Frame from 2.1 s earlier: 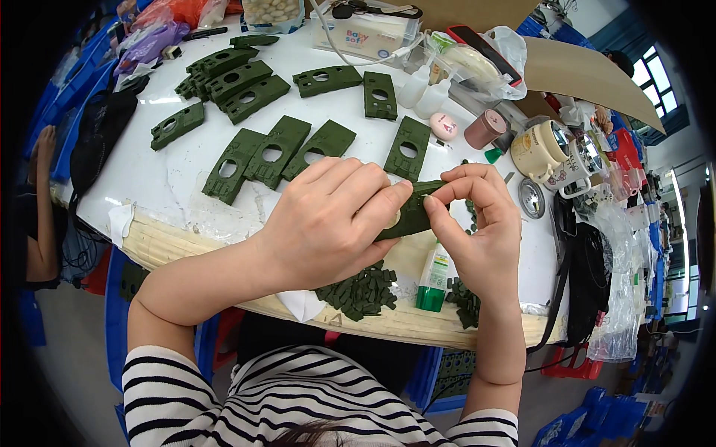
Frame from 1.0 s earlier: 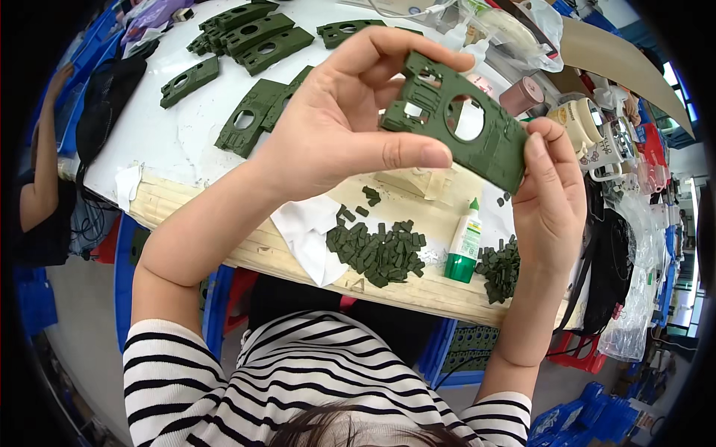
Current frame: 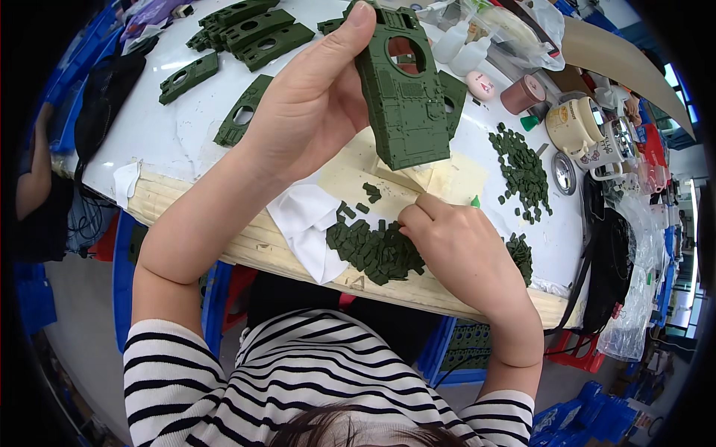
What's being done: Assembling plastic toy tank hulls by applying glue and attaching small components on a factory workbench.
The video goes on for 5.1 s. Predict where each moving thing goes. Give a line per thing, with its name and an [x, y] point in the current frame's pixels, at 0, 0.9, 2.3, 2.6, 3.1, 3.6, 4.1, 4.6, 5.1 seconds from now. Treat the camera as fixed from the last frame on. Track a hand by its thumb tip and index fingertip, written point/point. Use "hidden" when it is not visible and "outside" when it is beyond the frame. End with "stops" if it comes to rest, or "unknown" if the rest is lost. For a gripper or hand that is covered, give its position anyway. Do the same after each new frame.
green toy tank hull: [403, 87] [427, 140] [447, 201] [447, 202] [444, 200] [446, 206] [417, 229] [428, 120] [427, 92]
small green plastic part: hidden [505, 168] [459, 177] [458, 178] [456, 174] hidden hidden hidden hidden
left hand: [338, 16]/[410, 39] [388, 51]/[441, 69] [447, 209]/[469, 138] [448, 207]/[468, 139] [452, 207]/[469, 133] [449, 209]/[468, 134] [446, 166]/[467, 144] [448, 165]/[454, 88] [404, 76]/[453, 78]
right hand: [418, 234]/[420, 228] [511, 170]/[504, 152] [464, 187]/[469, 183] [464, 189]/[468, 182] [463, 188]/[467, 182] [464, 184]/[482, 177] [456, 262]/[472, 160] [467, 201]/[509, 129] [503, 241]/[511, 240]

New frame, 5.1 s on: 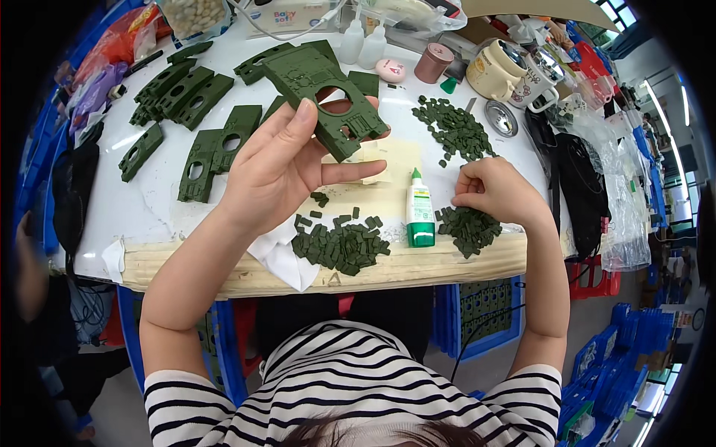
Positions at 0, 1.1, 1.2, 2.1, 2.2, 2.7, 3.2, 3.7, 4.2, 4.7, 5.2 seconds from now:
green toy tank hull: [324, 98] [318, 82] [321, 84] [331, 94] [330, 96] [332, 100] [334, 101] [337, 98] [341, 101] [340, 97] [309, 100]
small green plastic part: hidden [383, 112] [384, 116] [365, 141] [363, 145] [361, 148] hidden hidden hidden hidden hidden
left hand: [297, 95]/[346, 77] [295, 87]/[340, 82] [298, 89]/[342, 82] [324, 118]/[343, 86] [325, 119]/[343, 85] [329, 128]/[342, 90] [330, 133]/[345, 94] [326, 121]/[345, 85] [320, 105]/[353, 85] [315, 105]/[344, 78] [330, 128]/[323, 63]
right hand: [461, 200]/[468, 197] [388, 120]/[375, 104] [388, 121]/[377, 106] [373, 153]/[378, 143] [372, 155]/[377, 145] [373, 157]/[377, 149] [373, 158]/[381, 152] [370, 151]/[382, 135] [396, 118]/[406, 114] [372, 147]/[384, 114] [368, 157]/[381, 133]

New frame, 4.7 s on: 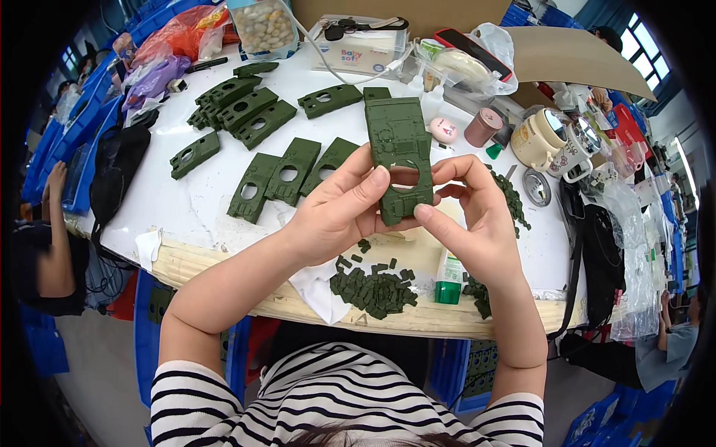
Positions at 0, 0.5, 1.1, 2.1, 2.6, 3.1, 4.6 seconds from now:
green toy tank hull: [401, 160] [373, 158] [369, 161] [369, 153] [391, 162] [404, 181] [222, 192]
left hand: [378, 165]/[405, 139] [391, 192]/[388, 122] [396, 204]/[388, 123] [386, 185]/[389, 117] [376, 161]/[415, 142] [385, 183]/[426, 167] [208, 192]/[200, 184]
right hand: [421, 212]/[436, 182] [416, 220]/[432, 202] [417, 219]/[431, 201] [419, 218]/[432, 196] [464, 177]/[461, 180] [457, 177]/[456, 180] [455, 169]/[460, 177]

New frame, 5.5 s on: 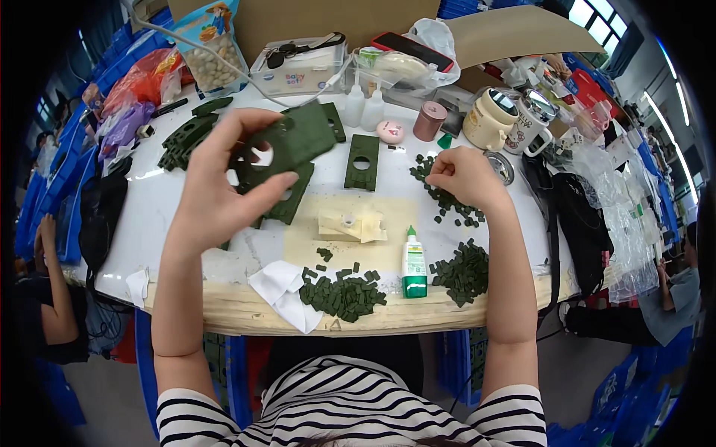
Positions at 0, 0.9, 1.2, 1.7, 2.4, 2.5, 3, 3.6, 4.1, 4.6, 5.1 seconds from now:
green toy tank hull: [280, 145] [324, 198] [326, 202] [341, 213] [342, 217] [343, 217] [346, 219] stops
small green plastic part: hidden hidden [393, 172] [367, 197] [365, 198] [365, 198] hidden hidden hidden hidden hidden
left hand: [281, 177]/[272, 124] [319, 217]/[316, 167] [325, 224]/[322, 171] [335, 233]/[335, 185] [342, 236]/[339, 188] stops
right hand: [433, 182]/[439, 178] [435, 161]/[433, 155] [405, 179]/[394, 164] [375, 204]/[372, 191] [370, 205]/[376, 200] [370, 205]/[376, 200] [368, 206]/[375, 200] [368, 206]/[379, 201] [368, 206]/[381, 200] [371, 202]/[382, 189] [365, 207]/[381, 185]

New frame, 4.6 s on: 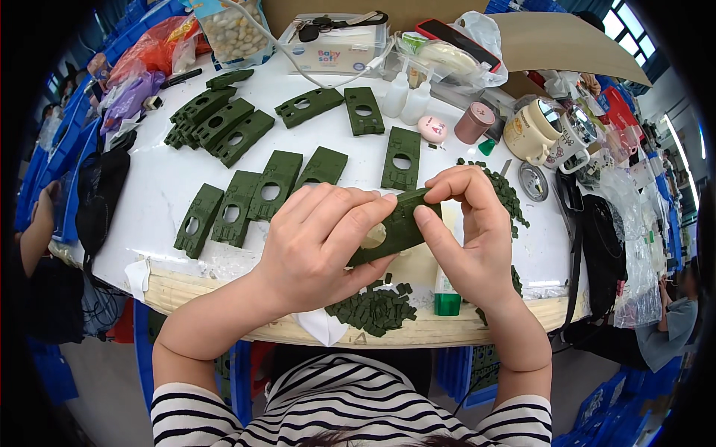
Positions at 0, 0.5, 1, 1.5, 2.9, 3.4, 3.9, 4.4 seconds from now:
green toy tank hull: [387, 229] [388, 231] [377, 210] [385, 221] [350, 156] [333, 144] [322, 138] [347, 151]
left hand: [381, 246]/[391, 202] [379, 249]/[391, 204] [372, 234]/[382, 183] [378, 240]/[391, 199] [357, 204]/[335, 130] [329, 152]/[340, 131] [322, 144]/[329, 131] [325, 160]/[347, 142]
right hand: [421, 213]/[435, 200] [414, 219]/[434, 196] [420, 214]/[430, 188] [419, 215]/[429, 209] [395, 288]/[388, 281] [382, 278]/[384, 275] [383, 283]/[379, 275] [381, 285]/[381, 278]

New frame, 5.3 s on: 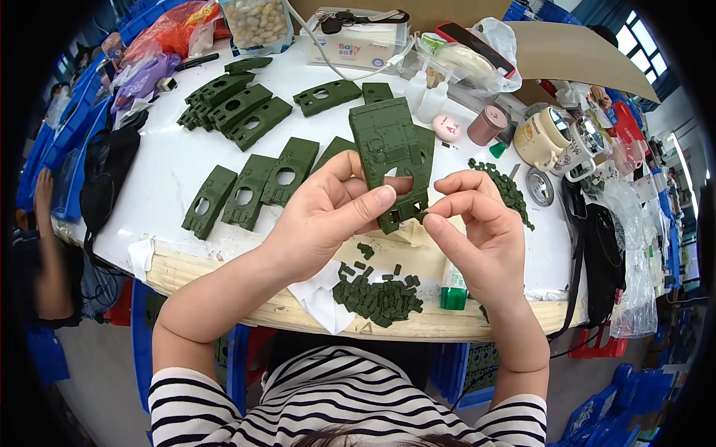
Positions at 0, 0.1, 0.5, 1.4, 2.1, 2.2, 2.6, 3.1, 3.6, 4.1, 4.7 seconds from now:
green toy tank hull: [390, 163] [392, 168] [389, 168] [419, 166] [404, 206] [415, 237] stops
small green plastic part: [424, 215] [422, 215] [417, 218] hidden [463, 202] [444, 209] [418, 221] hidden hidden hidden hidden
left hand: [386, 185]/[391, 171] [385, 186]/[394, 171] [389, 185]/[396, 178] [397, 214]/[385, 129] [383, 187]/[400, 145] [399, 225]/[417, 175] [413, 247]/[426, 190] stops
right hand: [428, 225]/[428, 217] [425, 228]/[428, 218] [419, 231]/[424, 223] [459, 191]/[458, 187] [463, 213]/[465, 206] [447, 221]/[448, 214] [422, 231]/[430, 225] [423, 230]/[429, 225] [424, 227]/[432, 223] stops

